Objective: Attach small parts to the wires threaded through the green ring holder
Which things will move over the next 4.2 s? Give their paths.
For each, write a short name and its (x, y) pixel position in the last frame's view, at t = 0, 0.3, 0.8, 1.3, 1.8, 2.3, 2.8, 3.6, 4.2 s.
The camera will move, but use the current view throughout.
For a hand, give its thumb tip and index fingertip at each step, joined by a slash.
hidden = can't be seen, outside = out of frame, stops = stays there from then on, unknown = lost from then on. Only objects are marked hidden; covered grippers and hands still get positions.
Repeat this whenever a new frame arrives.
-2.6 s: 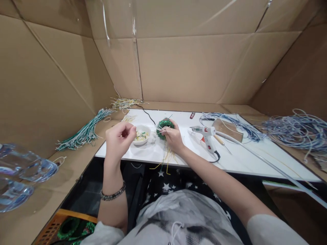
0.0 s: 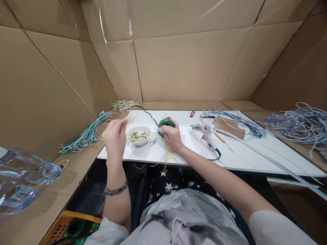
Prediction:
left hand: (125, 124)/(130, 124) (149, 130)/(150, 127) (161, 129)/(156, 128) (156, 129)/(155, 132) (140, 128)/(140, 129) (145, 122)/(146, 123) (150, 124)/(146, 122) (135, 122)/(135, 122) (149, 124)/(142, 124)

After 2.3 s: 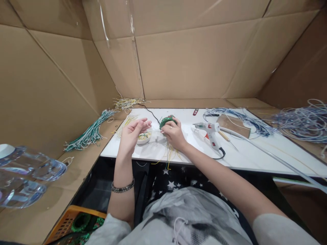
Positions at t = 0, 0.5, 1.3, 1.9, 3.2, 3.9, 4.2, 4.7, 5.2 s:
left hand: (147, 119)/(148, 121) (152, 122)/(148, 119) (137, 119)/(138, 120) (152, 122)/(144, 122) (141, 122)/(147, 118) (161, 138)/(165, 136) (161, 133)/(164, 135) (164, 129)/(164, 134) (165, 129)/(165, 133)

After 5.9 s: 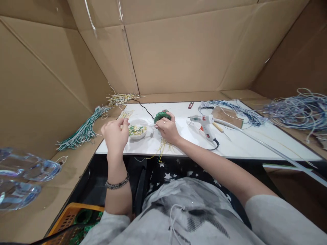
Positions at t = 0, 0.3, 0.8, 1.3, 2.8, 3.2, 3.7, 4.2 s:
left hand: (128, 122)/(131, 123) (131, 120)/(136, 116) (143, 117)/(141, 122) (130, 121)/(133, 119) (162, 122)/(160, 122) (161, 119)/(158, 122) stops

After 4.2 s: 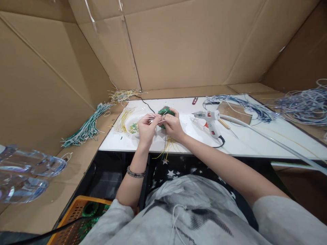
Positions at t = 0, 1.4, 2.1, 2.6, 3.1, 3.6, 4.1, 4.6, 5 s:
left hand: (163, 115)/(159, 118) (161, 117)/(162, 118) (166, 136)/(166, 138) (160, 114)/(158, 117) (156, 117)/(158, 118) (163, 133)/(167, 136) (162, 114)/(160, 115) stops
right hand: (161, 119)/(159, 127) (162, 115)/(163, 123) (163, 114)/(164, 122) (163, 114)/(164, 119) stops

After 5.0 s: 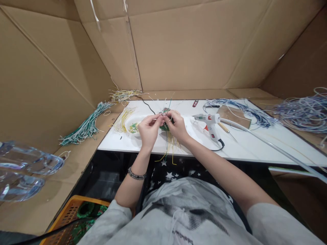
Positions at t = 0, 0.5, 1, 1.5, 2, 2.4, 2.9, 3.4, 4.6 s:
left hand: (164, 116)/(161, 115) (163, 114)/(160, 116) (164, 113)/(161, 117) (165, 113)/(160, 117) (168, 118)/(164, 122) (161, 113)/(158, 117) stops

